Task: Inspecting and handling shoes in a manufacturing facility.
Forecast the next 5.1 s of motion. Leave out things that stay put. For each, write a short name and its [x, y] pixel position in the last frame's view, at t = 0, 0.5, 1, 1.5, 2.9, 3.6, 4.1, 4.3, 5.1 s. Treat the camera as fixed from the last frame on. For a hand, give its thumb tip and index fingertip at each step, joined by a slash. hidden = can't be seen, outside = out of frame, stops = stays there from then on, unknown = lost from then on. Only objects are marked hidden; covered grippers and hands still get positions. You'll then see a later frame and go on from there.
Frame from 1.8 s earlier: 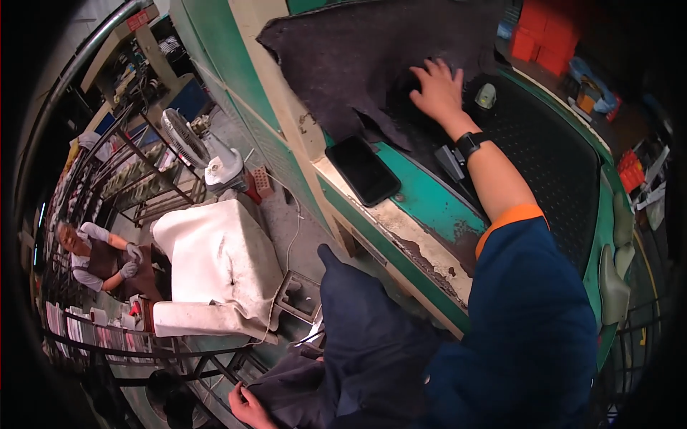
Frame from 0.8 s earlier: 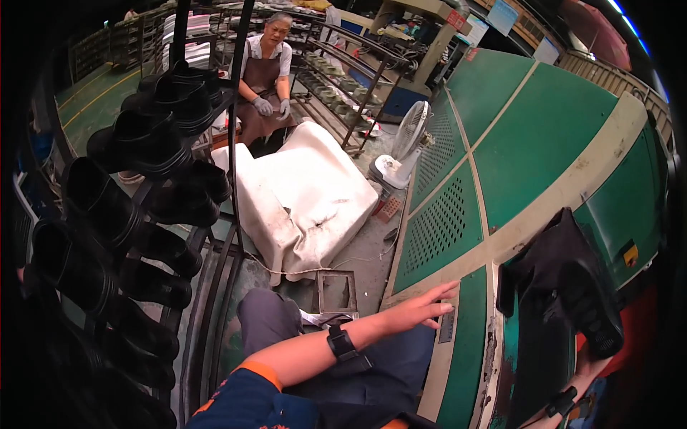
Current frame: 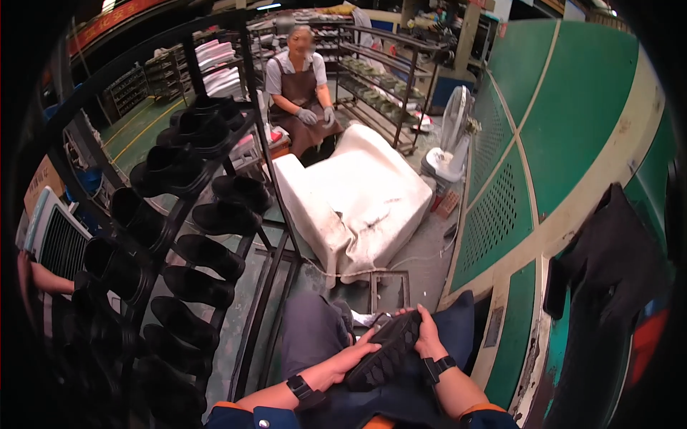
black leather shoe: [383, 350] [388, 351] [385, 353] [372, 348] [377, 337] [378, 348] [304, 312] [304, 332] [244, 424]
pale green shoe last: hidden hidden hidden hidden hidden hidden [380, 202] [366, 175] hidden
left hand: [378, 346]/[374, 332] [392, 347]/[379, 330] [383, 348]/[376, 328] [376, 297]/[371, 288] [359, 338]/[374, 344] [358, 368]/[364, 339] [288, 362]/[289, 314] [291, 382]/[260, 315] [240, 396]/[235, 403]
right hand: [419, 304]/[407, 311] [416, 310]/[404, 313] [420, 310]/[406, 311] [399, 298]/[387, 298] [416, 279]/[394, 283] [401, 302]/[391, 301] [409, 230]/[388, 227] [360, 263]/[342, 272] [320, 347]/[307, 350]

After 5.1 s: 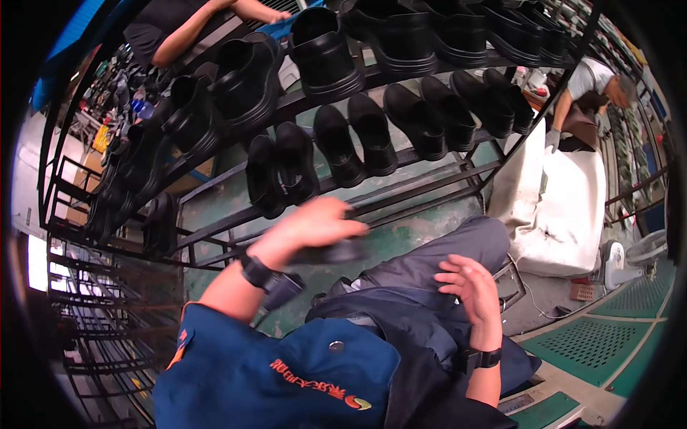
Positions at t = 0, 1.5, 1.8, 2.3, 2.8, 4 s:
black leather shoe: hidden hidden hidden hidden [502, 380] [460, 318]
left hand: [363, 230]/[343, 229] [491, 236]/[496, 234] [487, 249]/[493, 248] [525, 322]/[541, 324] [515, 369]/[526, 354] [514, 298]/[500, 300]

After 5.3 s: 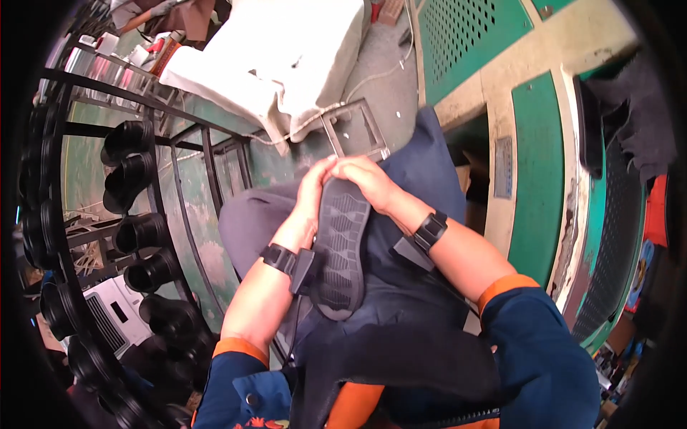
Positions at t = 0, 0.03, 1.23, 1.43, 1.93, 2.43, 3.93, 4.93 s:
black leather shoe: [340, 247] [339, 250] [326, 246] [324, 261] [274, 253] [220, 284] [256, 426] hidden
pale green shoe last: hidden hidden hidden hidden [365, 215] [232, 12] hidden hidden
left hand: [325, 154]/[345, 160] [326, 160]/[342, 167] [304, 261]/[337, 250] [295, 284]/[331, 268] [251, 349]/[246, 272] [241, 377]/[177, 305] [294, 343]/[294, 339] [244, 216]/[240, 205]
right hand: [333, 170]/[321, 181] [332, 173]/[321, 184] [336, 133]/[311, 157] [331, 136]/[305, 161] [376, 177]/[347, 193] [268, 118]/[254, 141] [252, 205]/[253, 207] [639, 192]/[635, 190]

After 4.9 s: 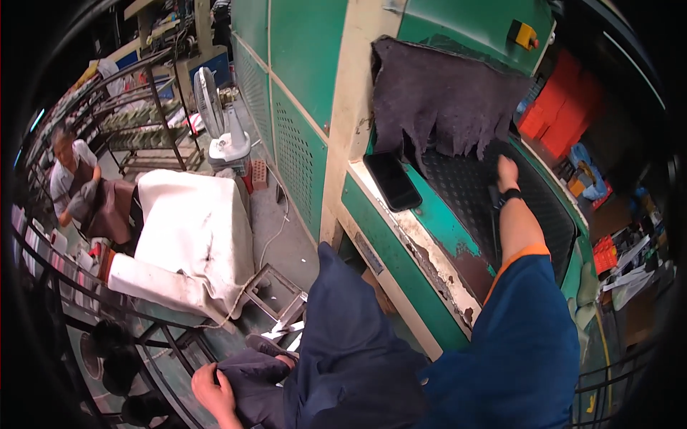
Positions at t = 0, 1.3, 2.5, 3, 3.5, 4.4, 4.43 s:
black leather shoe: [496, 153] [495, 145] [304, 355] [301, 368] stops
left hand: [219, 375]/[213, 369] [249, 340]/[242, 325] [281, 352]/[282, 341] [278, 352]/[267, 341] [261, 323]/[274, 322] [254, 313]/[272, 308] [255, 310]/[274, 304]
right hand: [497, 152]/[496, 154] [519, 146]/[510, 150] [299, 290]/[291, 302] [288, 306]/[282, 319] [293, 305]/[283, 319] [277, 316]/[270, 327] [278, 316]/[271, 327]

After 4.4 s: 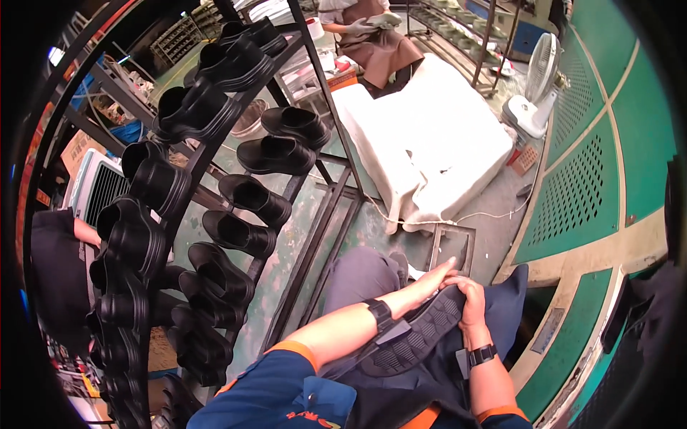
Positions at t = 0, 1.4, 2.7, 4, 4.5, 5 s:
black leather shoe: [416, 331] [419, 328] [411, 336] [427, 347] [416, 356] [308, 307]
pale green shoe last: hidden hidden hidden hidden [491, 212] [408, 151]
left hand: [451, 259]/[460, 269] [450, 273]/[455, 283] [445, 283]/[453, 289] [411, 355]/[414, 317] [383, 367]/[402, 301] [305, 312]/[311, 302]
right hand: [462, 287]/[446, 284] [467, 280]/[454, 283] [439, 293]/[432, 292] [468, 275]/[461, 264] [506, 226]/[476, 225] [302, 300]/[301, 288]

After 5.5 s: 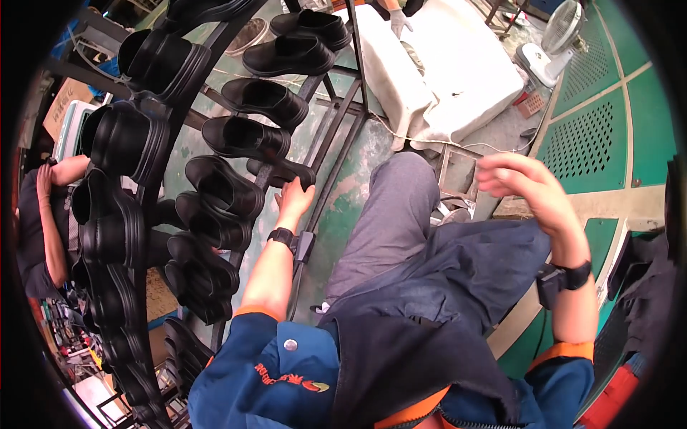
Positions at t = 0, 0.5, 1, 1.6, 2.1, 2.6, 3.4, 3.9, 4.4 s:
black leather shoe: hidden hidden hidden [633, 297] [614, 365] [454, 248] [425, 242] [428, 245] [446, 236]
left hand: [313, 189]/[295, 178] [392, 173]/[398, 166] [407, 166]/[410, 161] [401, 178]/[406, 172] [542, 282]/[568, 231] [441, 228]/[456, 243] [466, 182]/[469, 194] [468, 194]/[476, 203] [468, 182]/[474, 191]
right hand: [501, 171]/[482, 165] [633, 330]/[631, 323] [647, 261]/[648, 263] [633, 288]/[635, 301] unknown

